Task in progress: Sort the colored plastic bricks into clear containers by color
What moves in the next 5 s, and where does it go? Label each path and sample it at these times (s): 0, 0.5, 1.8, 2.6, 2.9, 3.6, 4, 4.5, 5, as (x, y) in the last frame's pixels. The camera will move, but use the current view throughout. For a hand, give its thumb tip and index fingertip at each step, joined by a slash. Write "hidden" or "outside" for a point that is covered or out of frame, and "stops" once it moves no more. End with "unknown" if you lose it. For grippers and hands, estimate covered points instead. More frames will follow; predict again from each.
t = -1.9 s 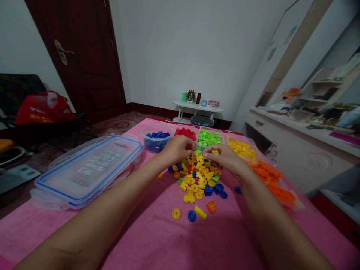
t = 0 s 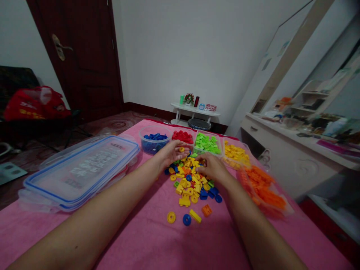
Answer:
left hand: (186, 143)/(188, 145) (198, 153)/(195, 154) (190, 163)/(189, 163) (189, 134)/(194, 142) (191, 135)/(195, 146) (191, 148)/(194, 150) (190, 160)/(193, 159) (186, 162)/(191, 159) (187, 158)/(192, 157)
right hand: (197, 169)/(196, 160) (194, 165)/(194, 155) (199, 163)/(197, 159) (198, 149)/(189, 151) (195, 151)/(190, 153) (230, 132)/(227, 133) (200, 160)/(200, 155) (197, 166)/(198, 164) (198, 162)/(197, 156)

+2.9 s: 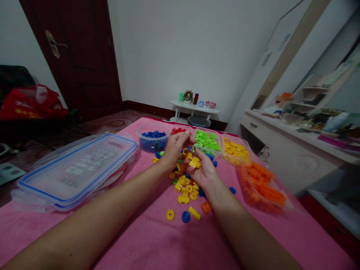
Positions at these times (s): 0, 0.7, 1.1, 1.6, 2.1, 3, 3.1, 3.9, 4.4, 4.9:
handful of yellow bricks: hidden hidden hidden (201, 161) (200, 159) (203, 160) (203, 161) (201, 161) (220, 149) hidden
left hand: (189, 131)/(193, 142) (189, 145)/(193, 147) (189, 157)/(192, 156) (184, 159)/(190, 156) (185, 155)/(191, 154) (197, 151)/(204, 150) (196, 150)/(204, 149) (191, 152)/(192, 152) (193, 144)/(197, 143) (194, 159)/(199, 158)
right hand: (194, 147)/(188, 150) (229, 128)/(226, 129) (200, 157)/(199, 152) (196, 163)/(197, 160) (197, 159)/(196, 153) unknown

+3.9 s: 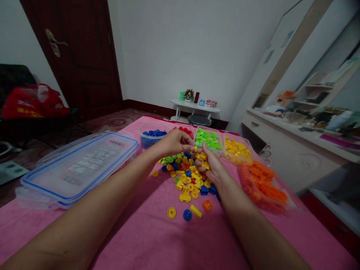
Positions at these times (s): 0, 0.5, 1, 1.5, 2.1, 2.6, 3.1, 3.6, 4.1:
handful of yellow bricks: (202, 160) (222, 148) hidden hidden hidden hidden hidden hidden hidden
handful of blue bricks: hidden hidden hidden hidden hidden (188, 161) (174, 137) hidden hidden
left hand: (193, 151)/(194, 151) (195, 143)/(199, 142) (196, 158)/(201, 157) (167, 173)/(171, 169) (180, 158)/(186, 154) (194, 141)/(200, 152) (182, 128)/(182, 129) (172, 133)/(171, 131) (177, 169)/(177, 168)
right hand: (203, 141)/(197, 150) (219, 136)/(218, 139) (231, 137)/(233, 139) (220, 199)/(223, 194) (220, 192)/(222, 193) (211, 167)/(207, 165) (198, 142)/(197, 142) (193, 163)/(188, 164) (193, 169)/(190, 167)

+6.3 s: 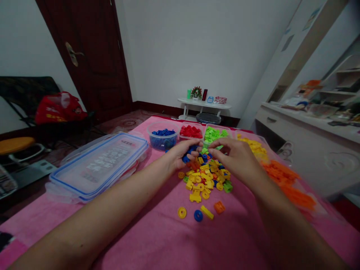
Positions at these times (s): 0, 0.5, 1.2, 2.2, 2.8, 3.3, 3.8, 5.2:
left hand: (201, 142)/(202, 147) (177, 118)/(176, 115) (195, 152)/(188, 157) (180, 174)/(182, 171) (200, 155)/(194, 162) (206, 154)/(204, 149) (181, 167)/(182, 166) (185, 128)/(191, 128)
right hand: (212, 150)/(209, 149) (207, 153)/(204, 155) (207, 153)/(204, 155) (235, 190)/(230, 182) (196, 162)/(192, 154) (203, 151)/(202, 154) (203, 151)/(202, 151) (171, 162)/(164, 153)

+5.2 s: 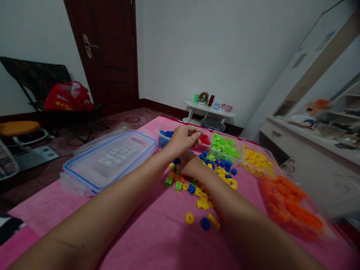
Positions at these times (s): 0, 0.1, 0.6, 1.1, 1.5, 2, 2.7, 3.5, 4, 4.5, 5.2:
handful of blue bricks: hidden hidden (195, 157) (196, 162) (199, 161) (195, 161) hidden hidden (197, 164) (188, 150) (192, 161)
left hand: (200, 134)/(205, 135) (199, 134)/(204, 134) (198, 138)/(199, 141) (199, 141)/(204, 156) (200, 144)/(206, 157) (202, 150)/(205, 159) (196, 179)/(204, 175) (196, 176)/(194, 173) (207, 158)/(206, 161) (196, 141)/(196, 143) (203, 146)/(204, 153)
right hand: (179, 165)/(173, 155) (177, 165)/(171, 157) (193, 159)/(187, 154) (201, 155)/(197, 144) (206, 147)/(205, 143) (202, 161)/(198, 151) (209, 165)/(208, 162) (210, 178)/(206, 178) (218, 163)/(218, 163) (205, 156)/(202, 155) (205, 151)/(203, 146)

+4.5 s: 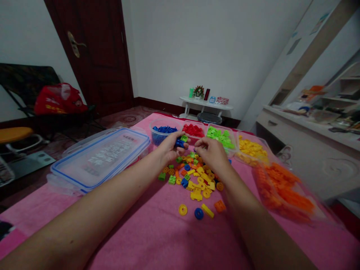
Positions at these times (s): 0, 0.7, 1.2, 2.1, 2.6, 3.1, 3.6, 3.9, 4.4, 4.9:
handful of blue bricks: (179, 143) (185, 154) hidden hidden hidden hidden hidden hidden hidden hidden
handful of blue bricks: hidden hidden hidden hidden hidden (200, 159) (183, 132) hidden hidden hidden
left hand: (187, 135)/(188, 136) (194, 138)/(196, 145) (179, 108)/(178, 112) (170, 152)/(171, 152) (176, 151)/(177, 150) (204, 152)/(211, 155) (192, 124)/(195, 127) (178, 125)/(179, 122) (185, 119)/(181, 122) (211, 142)/(205, 152)
right hand: (197, 148)/(194, 148) (196, 143)/(194, 138) (194, 146)/(191, 145) (200, 167)/(193, 165) (228, 160)/(229, 160) (224, 150)/(222, 151) (208, 138)/(206, 137) (208, 139)/(205, 139) (223, 130)/(220, 131) (213, 144)/(209, 143)

